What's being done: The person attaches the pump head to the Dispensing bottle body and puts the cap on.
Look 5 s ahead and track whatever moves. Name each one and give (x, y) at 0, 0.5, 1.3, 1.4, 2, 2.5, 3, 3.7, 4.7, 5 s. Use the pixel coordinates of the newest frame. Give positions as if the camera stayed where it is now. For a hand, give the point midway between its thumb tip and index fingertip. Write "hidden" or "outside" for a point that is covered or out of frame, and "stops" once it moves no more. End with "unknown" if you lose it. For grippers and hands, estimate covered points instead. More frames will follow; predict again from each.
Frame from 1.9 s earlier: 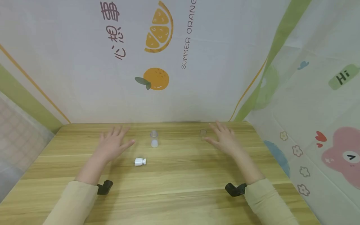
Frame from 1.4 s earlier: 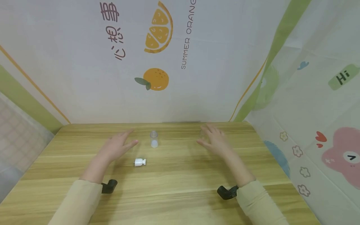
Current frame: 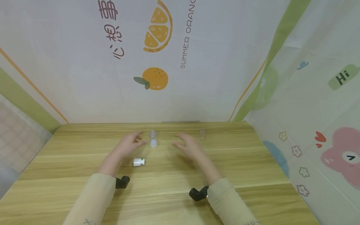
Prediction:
left hand: (142, 137) (144, 138) (146, 138) (146, 138) (149, 138) (149, 139) (149, 140) (150, 141) (155, 140) (157, 141)
right hand: (171, 139) (164, 139) (157, 138) (156, 138) (153, 138) (152, 138) (152, 138) (153, 138) (156, 138) (159, 139)

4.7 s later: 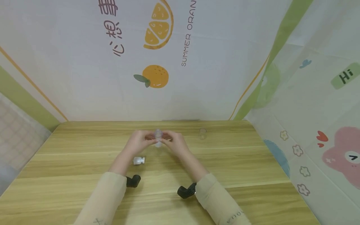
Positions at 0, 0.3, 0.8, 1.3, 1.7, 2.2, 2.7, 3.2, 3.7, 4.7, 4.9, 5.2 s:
clear plastic bottle body: (159, 138) (160, 139) (164, 139) (168, 143) (170, 146) (174, 151) (173, 153) stops
left hand: (155, 139) (157, 140) (160, 141) (165, 146) (166, 149) (169, 154) (170, 157) stops
right hand: (157, 137) (159, 138) (163, 139) (168, 143) (171, 147) (174, 152) (173, 155) stops

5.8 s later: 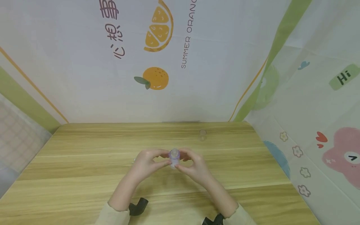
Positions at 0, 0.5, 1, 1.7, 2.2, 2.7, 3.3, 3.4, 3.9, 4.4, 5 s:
left hand: (168, 160) (161, 156) (151, 151) (143, 155) (140, 158) (139, 160) (138, 162) (138, 162) (137, 164) (139, 163) (141, 159)

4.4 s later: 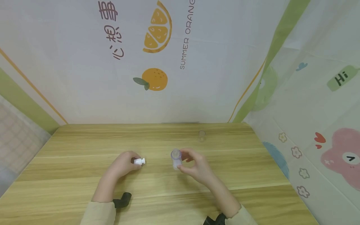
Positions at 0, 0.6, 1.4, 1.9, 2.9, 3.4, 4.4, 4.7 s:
white pump head: (139, 161) (140, 158) (142, 152) (143, 150) (146, 147) (147, 145) (149, 144) (150, 144)
left hand: (138, 164) (139, 159) (142, 154) (143, 152) (145, 149) (146, 146) (150, 145) (151, 145)

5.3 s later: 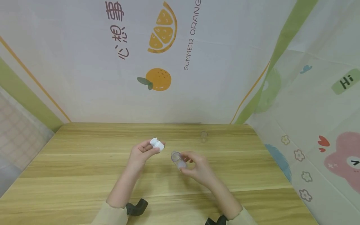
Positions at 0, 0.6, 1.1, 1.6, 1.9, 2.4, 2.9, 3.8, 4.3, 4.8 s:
white pump head: (157, 144) (160, 146) (163, 147) (164, 149) (165, 150) (166, 151) (168, 153) (170, 153) stops
left hand: (158, 146) (161, 148) (163, 149) (164, 150) (165, 151) (167, 152) (169, 153) (170, 155) stops

